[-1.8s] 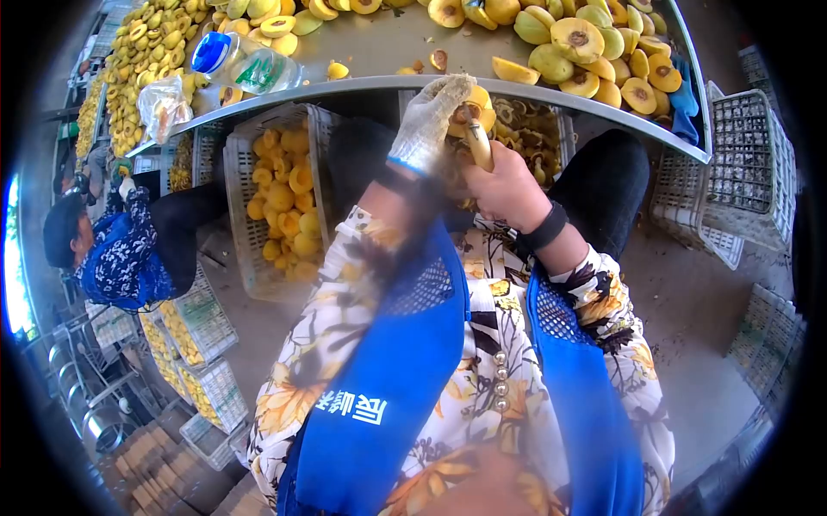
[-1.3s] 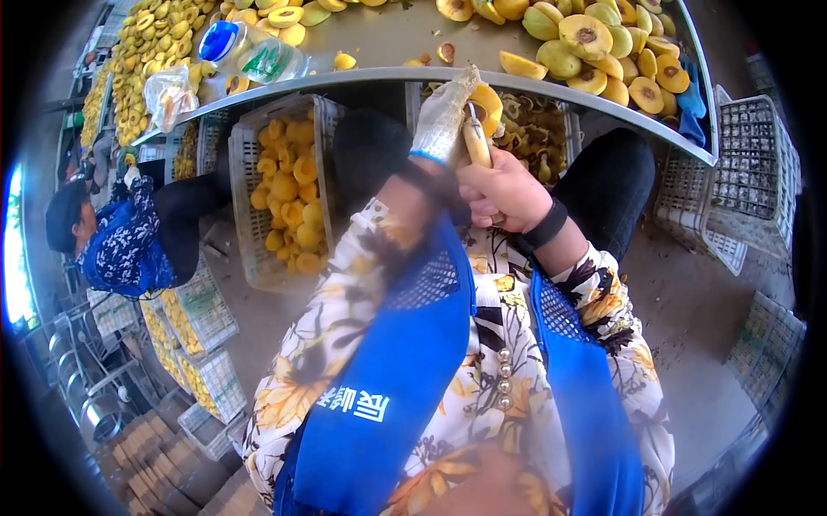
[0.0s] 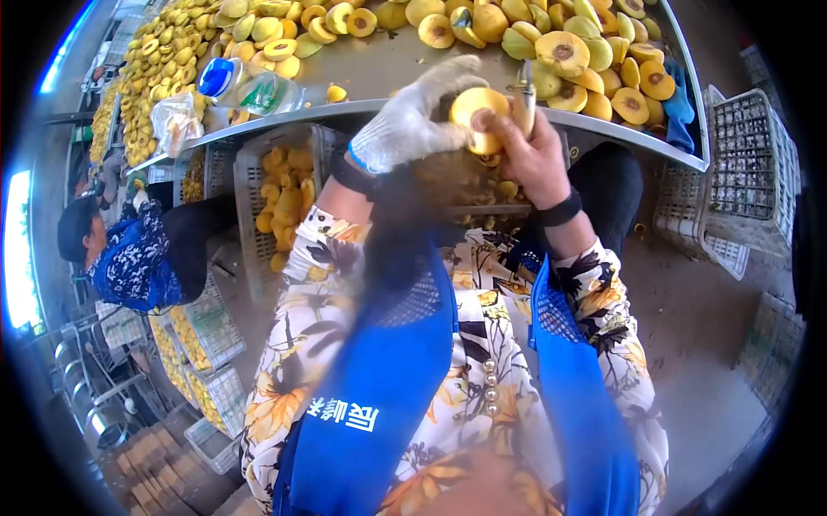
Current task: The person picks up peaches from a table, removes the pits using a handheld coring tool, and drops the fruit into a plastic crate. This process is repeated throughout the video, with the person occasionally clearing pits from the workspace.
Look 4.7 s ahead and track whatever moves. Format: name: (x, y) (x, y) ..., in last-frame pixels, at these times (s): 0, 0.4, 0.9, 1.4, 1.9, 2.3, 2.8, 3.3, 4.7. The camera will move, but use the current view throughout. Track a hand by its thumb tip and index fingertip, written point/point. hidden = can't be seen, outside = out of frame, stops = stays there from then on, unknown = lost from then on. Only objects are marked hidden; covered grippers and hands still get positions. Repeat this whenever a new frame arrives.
wooden-handled coring tool: (523, 106) (470, 144) (459, 160) (453, 163) (439, 164) (465, 169) (516, 149) (495, 135) (440, 183)
yellow peach half: (479, 119) (432, 128) (439, 142) (445, 134) (441, 134) hidden hidden hidden hidden
yellow peach half: (437, 31) (437, 31) (437, 31) (437, 31) (437, 31) (437, 31) (434, 34) (445, 149) (435, 158)
left hand: (475, 128)/(473, 70) (391, 94)/(430, 97) (420, 94)/(452, 113) (440, 117)/(441, 113) (427, 96)/(446, 113) (298, 136)/(285, 136) (435, 28)/(433, 13) (425, 150)/(422, 118) (418, 123)/(427, 139)
right hand: (506, 112)/(504, 104) (461, 163)/(479, 163) (457, 184)/(473, 179) (442, 186)/(444, 183) (431, 207)/(430, 199) (459, 191)/(462, 191) (497, 163)/(508, 151) (471, 144)/(461, 140) (430, 209)/(440, 210)

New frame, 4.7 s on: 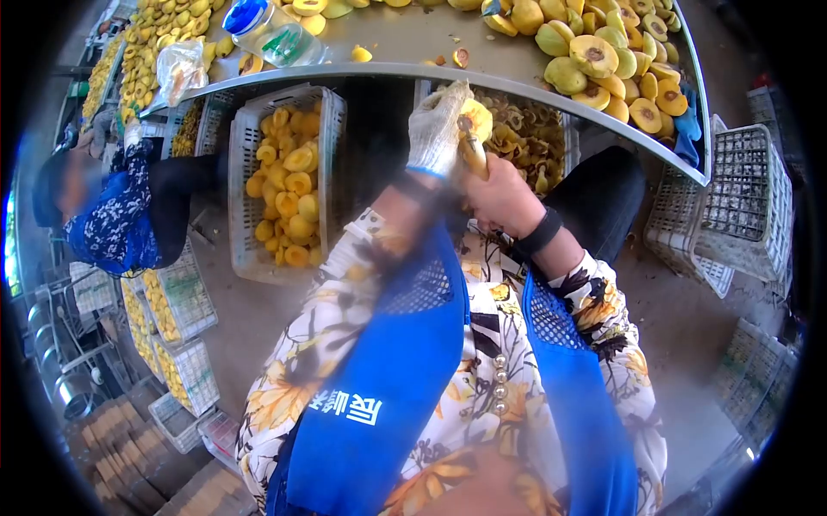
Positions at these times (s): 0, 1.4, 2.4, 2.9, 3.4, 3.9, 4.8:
wooden-handled coring tool: (473, 150) (566, 101) (500, 132) (489, 142) (482, 146) (474, 143) (431, 146)
peach half with leaf: (499, 18) (522, 55) (493, 108) (490, 115) (494, 130) (465, 108) (438, 117)
left hand: (465, 84)/(471, 101) (515, 56)/(517, 29) (469, 75)/(487, 84) (469, 78)/(488, 88) (484, 103)/(490, 101) (449, 81)/(470, 94) (404, 91)/(419, 87)
right hand: (460, 174)/(467, 177) (545, 113)/(561, 98) (495, 158)/(511, 157) (477, 159)/(481, 161) (470, 175)/(471, 176) (469, 170)/(459, 164) (426, 177)/(427, 177)

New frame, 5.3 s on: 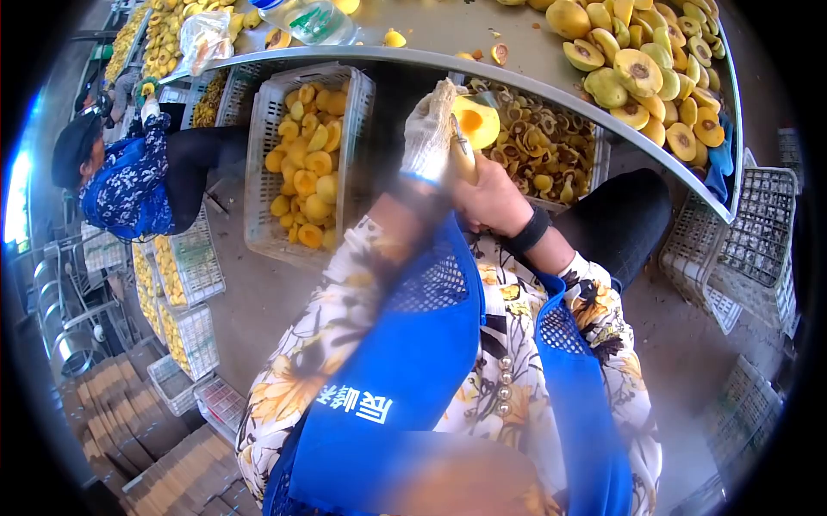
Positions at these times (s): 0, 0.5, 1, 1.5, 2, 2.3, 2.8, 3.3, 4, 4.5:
wooden-handled coring tool: (461, 151) (506, 140) (515, 156) (594, 170) (591, 113) (541, 134) (520, 145) (506, 149) (508, 155) (570, 152)
peach half with leaf: (474, 123) (409, 111) hidden hidden hidden hidden hidden hidden hidden hidden
yellow peach half: (583, 54) (583, 54) (583, 54) (585, 57) (548, 103) (510, 107) (523, 120) (509, 116) (490, 104) hidden
left hand: (441, 91)/(459, 90) (364, 90)/(404, 85) (382, 56)/(366, 48) (591, 65)/(587, 54) (525, 84)/(536, 72) (479, 69)/(508, 75) (507, 78)/(529, 96) (502, 86)/(511, 90) (474, 68)/(491, 82) (519, 35)/(493, 8)
right hand: (454, 184)/(453, 178) (494, 170)/(488, 166) (505, 177)/(513, 167) (576, 178)/(583, 169) (567, 110)/(560, 110) (526, 150)/(544, 143) (509, 168)/(525, 164) (491, 165)/(493, 163) (495, 185)/(492, 183) (549, 159)/(551, 160)

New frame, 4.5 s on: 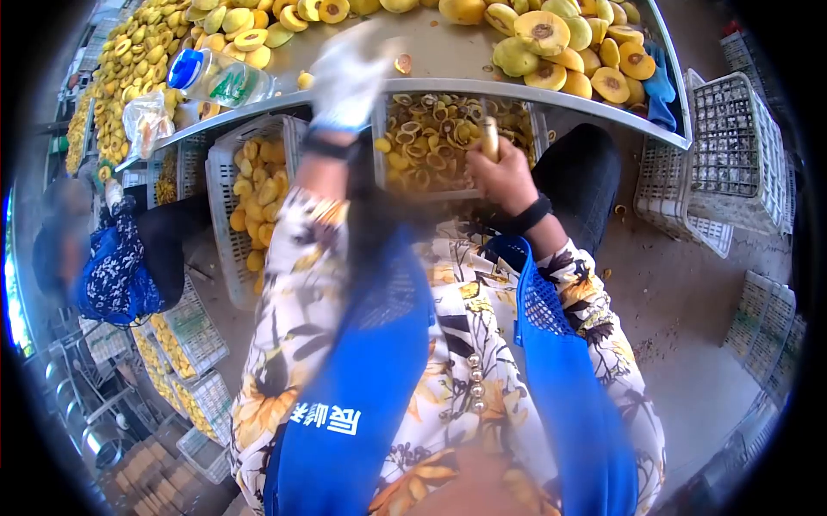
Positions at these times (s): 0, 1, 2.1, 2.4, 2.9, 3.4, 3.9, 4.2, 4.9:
wooden-handled coring tool: (490, 135) (476, 124) (455, 153) (445, 157) (449, 164) (441, 161) (445, 168) (441, 166) (432, 168)
large yellow peach half: (541, 32) (448, 107) (442, 132) (432, 133) (440, 139) (433, 136) (443, 142) (439, 138) (431, 140)
left hand: (398, 44)/(371, 27) (417, 94)/(434, 80) (443, 122)/(446, 104) (413, 106)/(432, 102) (432, 110)/(448, 109) (426, 108)/(431, 111) (437, 120)/(438, 115) (436, 122)/(436, 109) (421, 119)/(423, 119)
right hand: (471, 150)/(474, 150) (460, 137)/(471, 121) (454, 178)/(466, 165) (439, 176)/(452, 166) (445, 181)/(453, 176) (429, 189)/(430, 184) (435, 193)/(438, 189) (426, 191)/(429, 184) (425, 190)/(432, 185)

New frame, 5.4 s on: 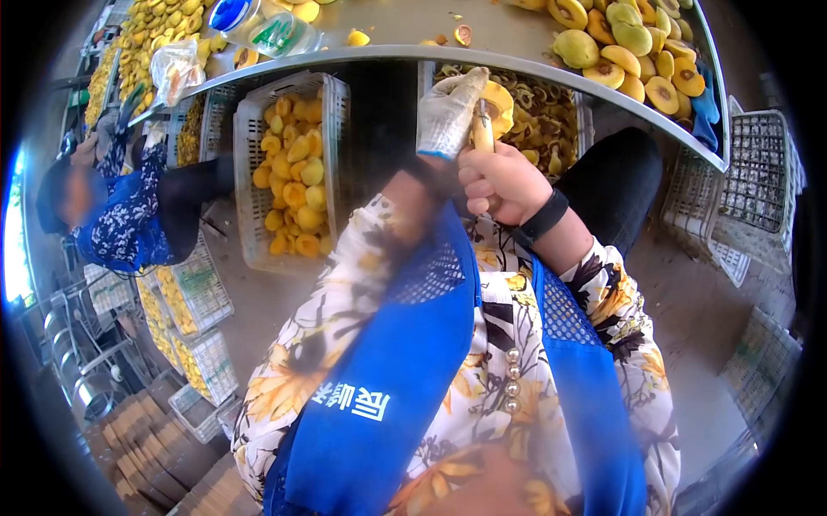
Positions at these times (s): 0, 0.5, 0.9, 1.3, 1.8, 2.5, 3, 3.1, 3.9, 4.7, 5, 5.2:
wooden-handled coring tool: (482, 132) (468, 143) (458, 136) (450, 134) (471, 114) (500, 130) (578, 127) (575, 118) (506, 112) (489, 140) (491, 123) (490, 131)
large yellow peach half: (492, 110) (483, 116) (471, 112) (466, 107) (428, 106) hidden hidden hidden hidden hidden hidden hidden
greenish peach half: (575, 49) (575, 49) (575, 49) (575, 49) (575, 49) (575, 49) (542, 29) (523, 33) (473, 93) (471, 115) (482, 104) (481, 103)
left hand: (481, 77)/(482, 83) (467, 81)/(476, 90) (449, 81)/(462, 92) (442, 80)/(450, 84) (394, 84)/(423, 88) (464, 32)/(453, 17) (546, 13)/(552, 6) (508, 1)/(522, 4) (426, 55)/(468, 62) (465, 62)/(491, 88) (475, 67)/(484, 74) (481, 79)/(486, 83)
right hand: (463, 161)/(468, 155) (454, 174)/(454, 169) (450, 163)/(444, 158) (444, 161)/(441, 155) (456, 144)/(453, 133) (490, 149)/(499, 147) (554, 141)/(559, 137) (552, 133)/(558, 132) (491, 131)/(512, 129) (491, 167)/(500, 158) (481, 151)/(483, 149) (477, 160)/(478, 159)

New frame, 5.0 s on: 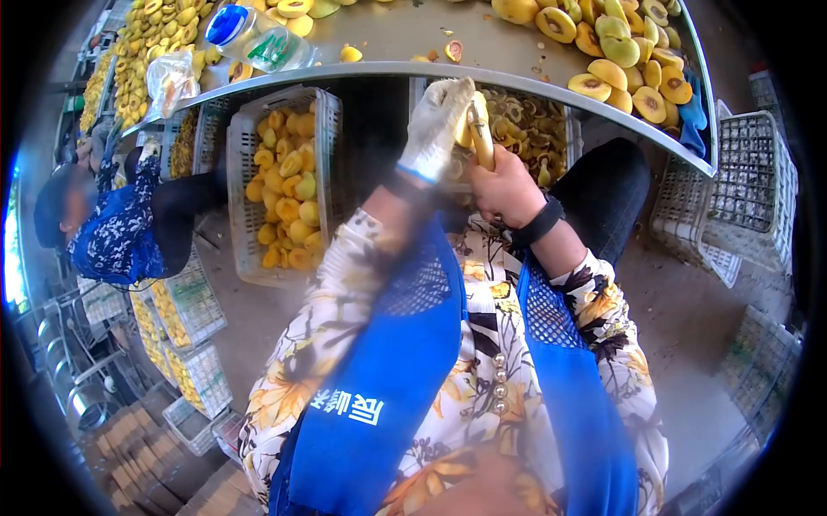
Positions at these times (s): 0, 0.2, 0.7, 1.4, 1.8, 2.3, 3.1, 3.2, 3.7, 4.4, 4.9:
wooden-handled coring tool: (481, 139) (480, 148) (483, 148) (472, 151) (463, 153) (491, 129) (497, 112) (490, 118) (502, 116) (553, 152) (623, 107)
greenish peach half: (472, 120) (471, 120) (477, 120) (482, 126) (460, 109) (423, 132) (464, 136) (476, 118) (410, 128) hidden hidden
yellow peach half: (556, 25) (556, 25) (556, 25) (556, 25) (556, 25) (556, 25) (556, 25) (556, 25) (556, 25) (556, 24) (560, 92)
left hand: (465, 85)/(474, 92) (471, 97)/(476, 100) (471, 85)/(482, 92) (470, 91)/(478, 101) (439, 86)/(452, 87) (382, 88)/(429, 102) (449, 104)/(451, 105) (453, 110)/(454, 103) (379, 99)/(397, 106) (563, 20)/(569, 8) (579, 87)/(584, 71)
right hand: (471, 167)/(473, 165) (467, 176)/(468, 175) (472, 172)/(474, 169) (456, 187)/(459, 176) (449, 183)/(448, 173) (461, 146)/(465, 136) (471, 137)/(480, 130) (465, 137)/(492, 125) (500, 134)/(511, 140) (541, 170)/(555, 164) (602, 113)/(619, 95)

